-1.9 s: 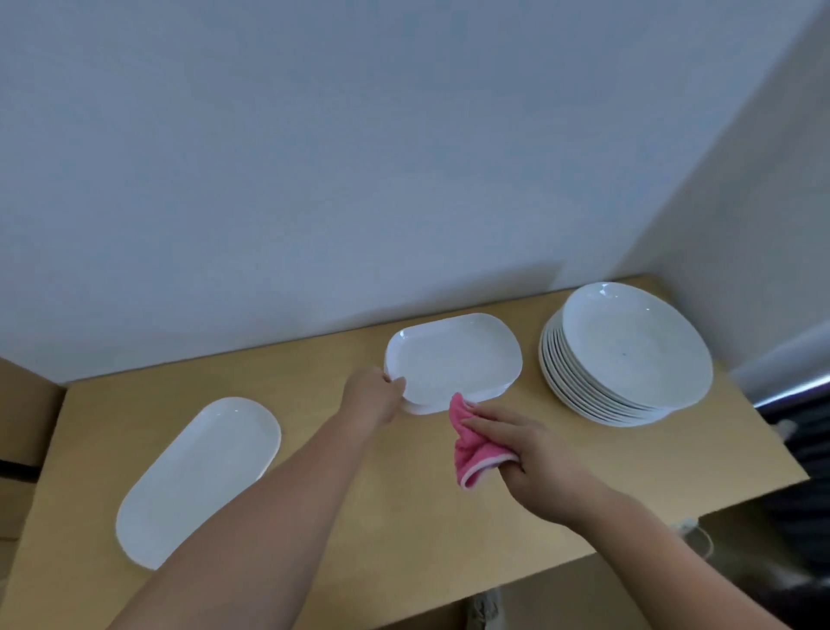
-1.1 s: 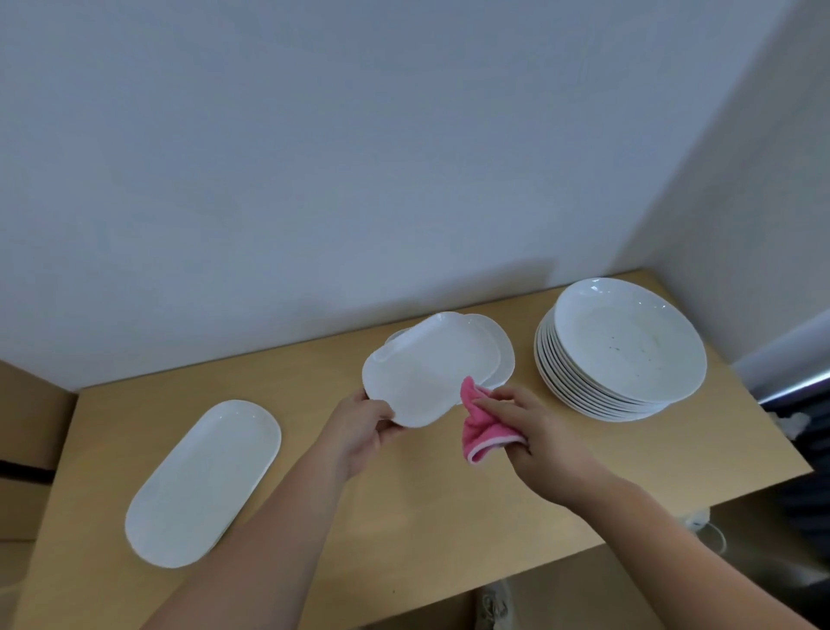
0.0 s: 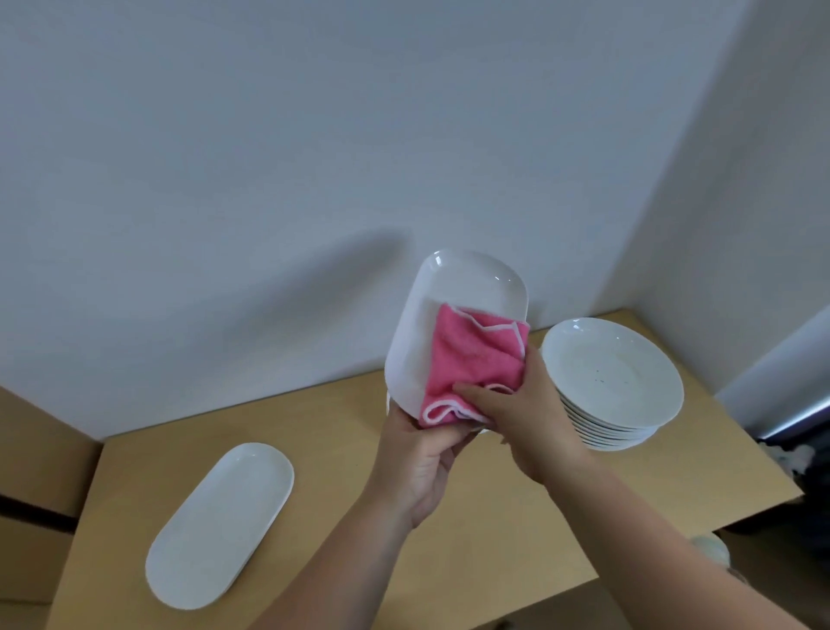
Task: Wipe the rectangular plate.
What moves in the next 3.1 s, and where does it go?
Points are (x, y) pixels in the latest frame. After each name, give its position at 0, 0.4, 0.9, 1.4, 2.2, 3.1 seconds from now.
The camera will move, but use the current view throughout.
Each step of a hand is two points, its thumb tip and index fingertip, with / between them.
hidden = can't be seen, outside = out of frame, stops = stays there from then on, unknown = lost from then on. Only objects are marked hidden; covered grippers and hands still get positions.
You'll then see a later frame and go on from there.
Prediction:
pink cloth: (473, 361) (488, 351) (509, 335) (461, 374) (402, 357) (506, 368)
white rectangular plate: (456, 338) (467, 349) (452, 329) (420, 353) (420, 383) (344, 358)
left hand: (484, 428)/(467, 377) (425, 386)/(440, 369) (402, 349)/(416, 340) (416, 383)/(427, 360) (344, 340)/(417, 336) (301, 325)/(321, 328)
right hand: (452, 387)/(487, 335) (481, 372)/(505, 325) (506, 358)/(503, 344) (426, 393)/(444, 346) (381, 381)/(357, 333) (504, 335)/(500, 304)

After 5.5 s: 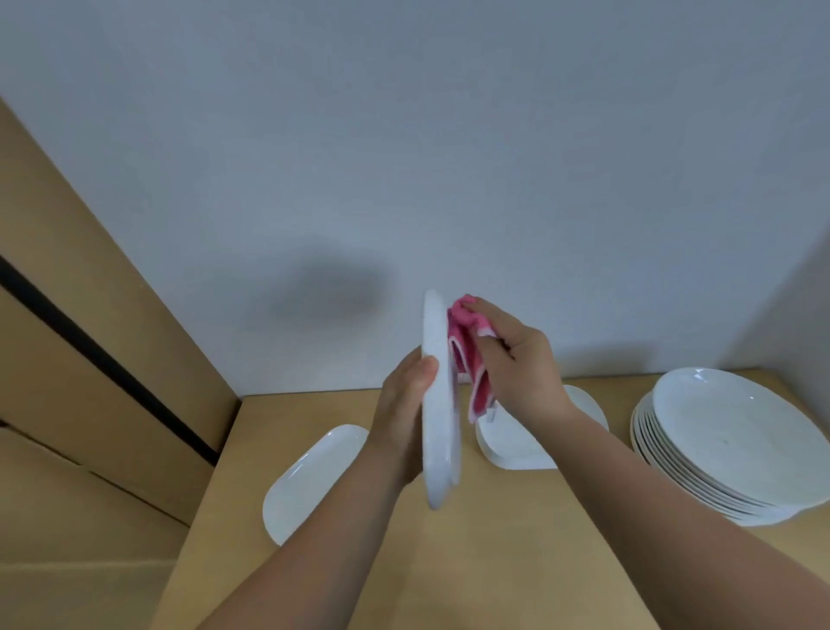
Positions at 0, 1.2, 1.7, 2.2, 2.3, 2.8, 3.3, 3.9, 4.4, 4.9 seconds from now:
pink cloth: (469, 353) (422, 436) (419, 456) (463, 472) (487, 482) (572, 487) (586, 489) (602, 431) (545, 420) (562, 396)
white rectangular plate: (440, 397) (303, 474) (318, 480) stops
white rectangular plate: (539, 429) (539, 429) (539, 429) (539, 429) (539, 429) (539, 423) (538, 424) (533, 418) (554, 403) (569, 388)
left hand: (446, 359)/(467, 354) (342, 492)/(338, 445) (363, 502)/(350, 439) (407, 455)/(407, 432) (438, 442)/(440, 439) (482, 429)/(472, 441) (477, 435)/(480, 443) (504, 462)/(508, 431) (531, 471)/(534, 427) (549, 463)/(558, 410)
right hand: (478, 325)/(451, 302) (439, 406)/(414, 415) (436, 428)/(412, 432) (478, 438)/(470, 457) (508, 450)/(488, 449) (588, 458)/(574, 466) (601, 458)/(585, 458) (619, 413)/(593, 387) (557, 414)/(557, 387) (531, 411)/(634, 354)

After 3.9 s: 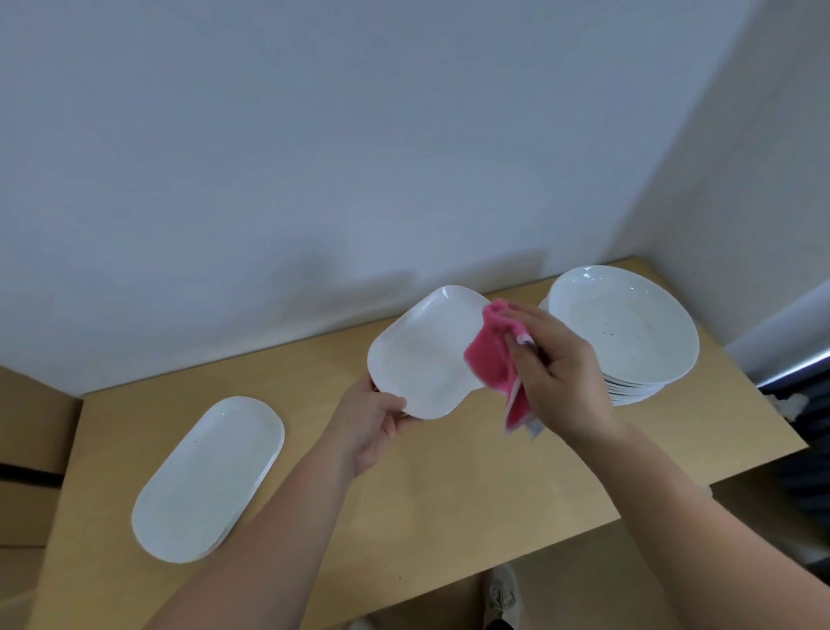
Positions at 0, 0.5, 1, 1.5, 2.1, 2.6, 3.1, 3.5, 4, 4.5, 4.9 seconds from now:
pink cloth: (499, 359) (440, 359) (453, 332) (481, 298) (423, 354) (430, 377) (467, 338) (433, 411) (451, 387) (509, 378) (515, 370)
white rectangular plate: (434, 351) (451, 334) (462, 317) (468, 330) (443, 350) (453, 344) (447, 362) (415, 356) (422, 342) (418, 381) (436, 404)
left hand: (408, 407)/(409, 372) (433, 416)/(431, 367) (448, 408)/(451, 348) (441, 415)/(444, 341) (406, 366)/(438, 341) (368, 347)/(407, 344) (364, 363)/(399, 360) (344, 368)/(382, 361) (346, 360)/(380, 347) (341, 352)/(369, 367) (369, 334)/(397, 357)
right hand: (515, 336)/(486, 313) (452, 351)/(449, 318) (420, 356)/(524, 269) (453, 312)/(472, 260) (397, 380)/(396, 317) (419, 404)/(399, 348) (453, 346)/(462, 297) (416, 424)/(407, 378) (443, 374)/(493, 310) (492, 333)/(489, 330) (478, 336)/(469, 337)

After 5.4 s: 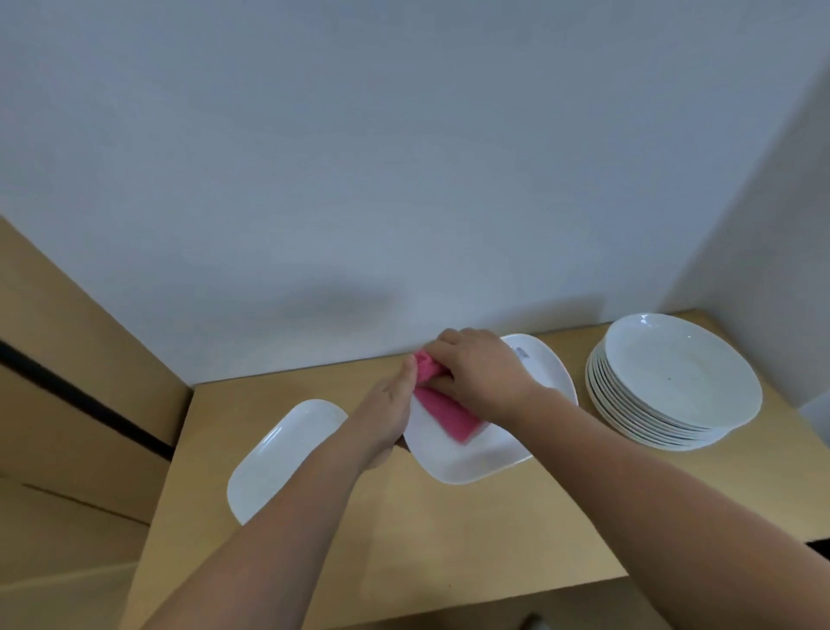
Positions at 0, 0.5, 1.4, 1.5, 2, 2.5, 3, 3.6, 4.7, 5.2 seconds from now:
pink cloth: (446, 401) (371, 411) (390, 457) (383, 463) (377, 479) (383, 486) (438, 479) (544, 463) (511, 423) (458, 399)
white rectangular plate: (488, 409) (404, 398) (283, 448) (277, 453) (283, 462) (297, 464) (287, 463) stops
white rectangular plate: (525, 377) (525, 377) (525, 377) (525, 377) (525, 377) (525, 377) (525, 377) (502, 384) (475, 389) (501, 382)
left hand: (415, 349)/(449, 360) (322, 378)/(368, 391) (222, 459)/(238, 460) (216, 465)/(233, 462) (222, 474)/(229, 491) (233, 475)/(235, 465) (329, 419)/(328, 399) (448, 379)/(441, 382) (436, 438)/(460, 396) (458, 438)/(466, 378)
right hand: (419, 371)/(428, 357) (356, 436)/(332, 412) (400, 427)/(365, 436) (392, 435)/(358, 444) (391, 452)/(357, 453) (401, 461)/(367, 458) (454, 457)/(422, 451) (559, 443)/(525, 430) (521, 395)/(513, 379) (461, 425)/(450, 378)

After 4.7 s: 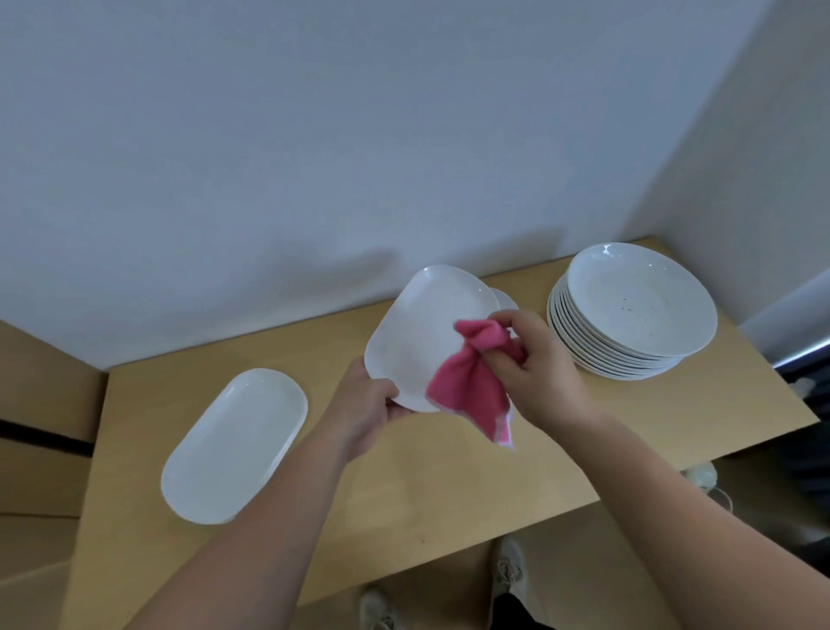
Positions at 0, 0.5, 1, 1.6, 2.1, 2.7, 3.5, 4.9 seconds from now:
pink cloth: (476, 378) (416, 357) (471, 275) (399, 352) (446, 378) (487, 275) (411, 364) (397, 320)
white rectangular plate: (434, 338) (456, 332) (468, 353) (448, 325) (444, 315) (457, 334) (443, 337) (251, 398)
left hand: (396, 400)/(419, 352) (419, 400)/(423, 332) (426, 418)/(435, 338) (350, 322)/(433, 316) (397, 350)/(396, 310) (407, 362)/(409, 327) (381, 329)/(413, 325) (183, 413)/(204, 411)
right hand: (486, 346)/(476, 329) (421, 386)/(405, 335) (478, 298)/(461, 257) (403, 378)/(381, 342) (471, 396)/(436, 372) (504, 292)/(479, 256) (416, 386)/(384, 356) (419, 319)/(382, 325)

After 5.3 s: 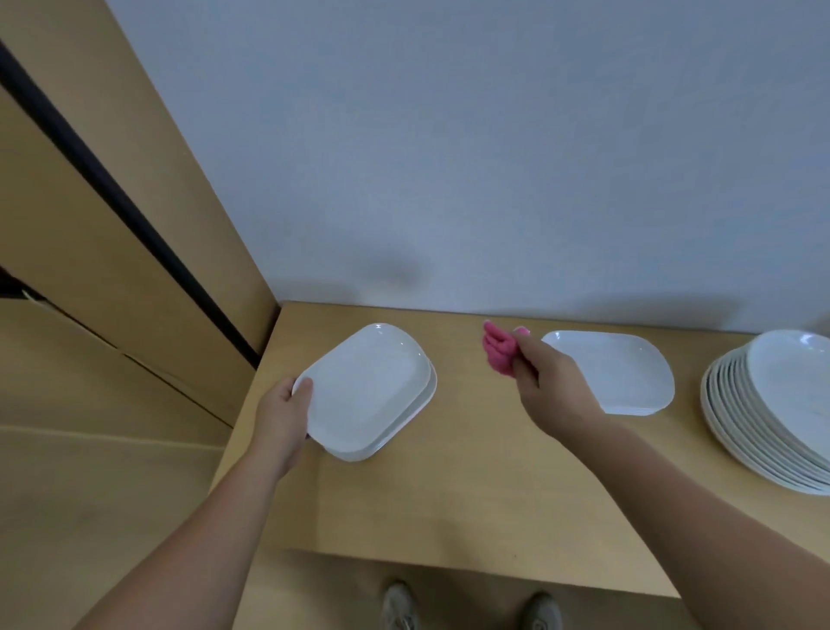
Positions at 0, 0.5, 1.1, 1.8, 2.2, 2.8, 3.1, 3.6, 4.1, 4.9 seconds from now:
pink cloth: (502, 348) (494, 352) (497, 352) (575, 368) (701, 396) (721, 409) (728, 403) (764, 331) (627, 348) (702, 299)
white rectangular plate: (610, 370) (610, 370) (610, 370) (610, 370) (610, 370) (608, 370) (607, 362) (634, 339) (651, 322) (679, 349)
left hand: (308, 378)/(324, 381) (314, 386)/(330, 386) (314, 398)/(317, 416) (418, 360)/(419, 341) (522, 368)/(520, 378) (534, 370)/(542, 381) (544, 371)/(543, 360) (578, 390)/(598, 343) (606, 385)/(625, 326) (623, 401)/(641, 344)
right hand: (521, 351)/(494, 360) (513, 350)/(483, 360) (516, 357)/(486, 355) (598, 381)/(565, 374) (721, 404)/(693, 392) (740, 414)/(706, 417) (743, 413)/(711, 405) (780, 349)/(755, 323) (636, 381)/(621, 351) (699, 326)/(701, 275)

